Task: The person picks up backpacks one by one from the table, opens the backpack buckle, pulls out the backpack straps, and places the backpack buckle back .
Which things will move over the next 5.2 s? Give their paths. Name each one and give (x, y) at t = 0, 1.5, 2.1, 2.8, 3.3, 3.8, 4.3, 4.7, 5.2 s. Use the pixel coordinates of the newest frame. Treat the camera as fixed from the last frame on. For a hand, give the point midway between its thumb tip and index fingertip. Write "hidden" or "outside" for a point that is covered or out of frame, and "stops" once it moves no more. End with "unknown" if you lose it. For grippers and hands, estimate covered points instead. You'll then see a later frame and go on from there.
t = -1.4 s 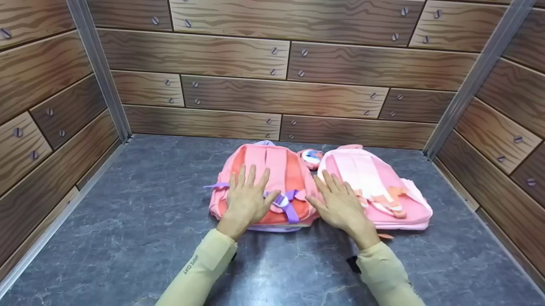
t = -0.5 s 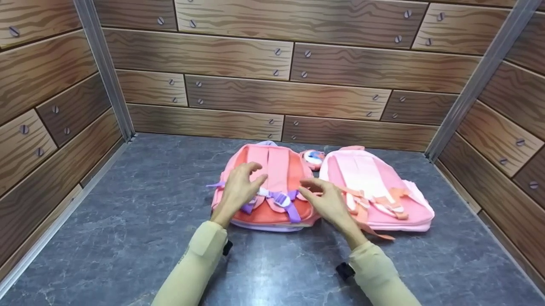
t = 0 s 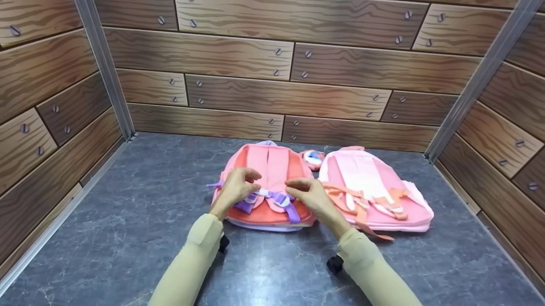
left hand: (268, 185) (267, 196) stops
right hand: (293, 189) (272, 198) stops

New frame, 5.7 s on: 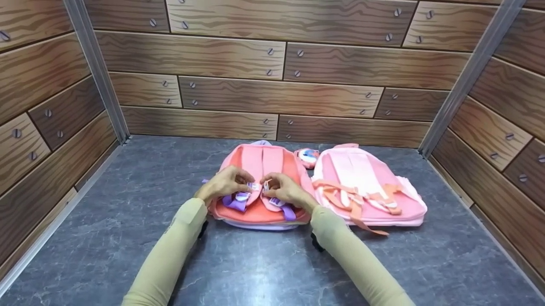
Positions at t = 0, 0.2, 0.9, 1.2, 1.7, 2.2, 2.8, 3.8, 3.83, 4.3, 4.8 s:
right hand: (271, 193) (273, 195) (272, 185) (269, 181) (261, 186) stops

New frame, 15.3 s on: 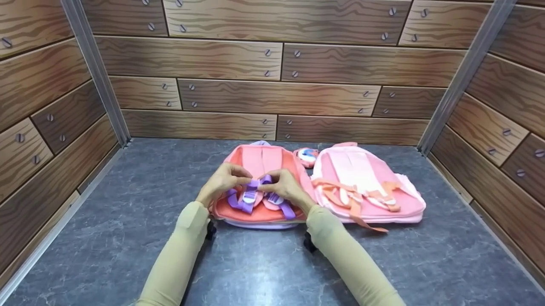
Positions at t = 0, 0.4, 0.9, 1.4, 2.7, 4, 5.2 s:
left hand: (261, 182) (264, 184) (262, 184) (264, 185) (265, 185) (269, 189) (269, 190)
right hand: (267, 188) (267, 188) (267, 188) (267, 187) (268, 188) (275, 177) (295, 171)

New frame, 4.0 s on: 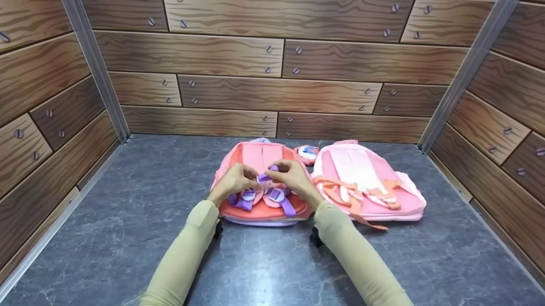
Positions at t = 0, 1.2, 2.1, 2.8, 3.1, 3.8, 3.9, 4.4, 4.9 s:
small white strap buckle: (259, 180) (259, 180) (258, 180) (259, 180) (260, 179) (263, 178) (264, 178) (267, 173) (271, 172)
right hand: (276, 175) (295, 169) (287, 172) (270, 186) (271, 186) (269, 184) (269, 183) (274, 178) (279, 177)

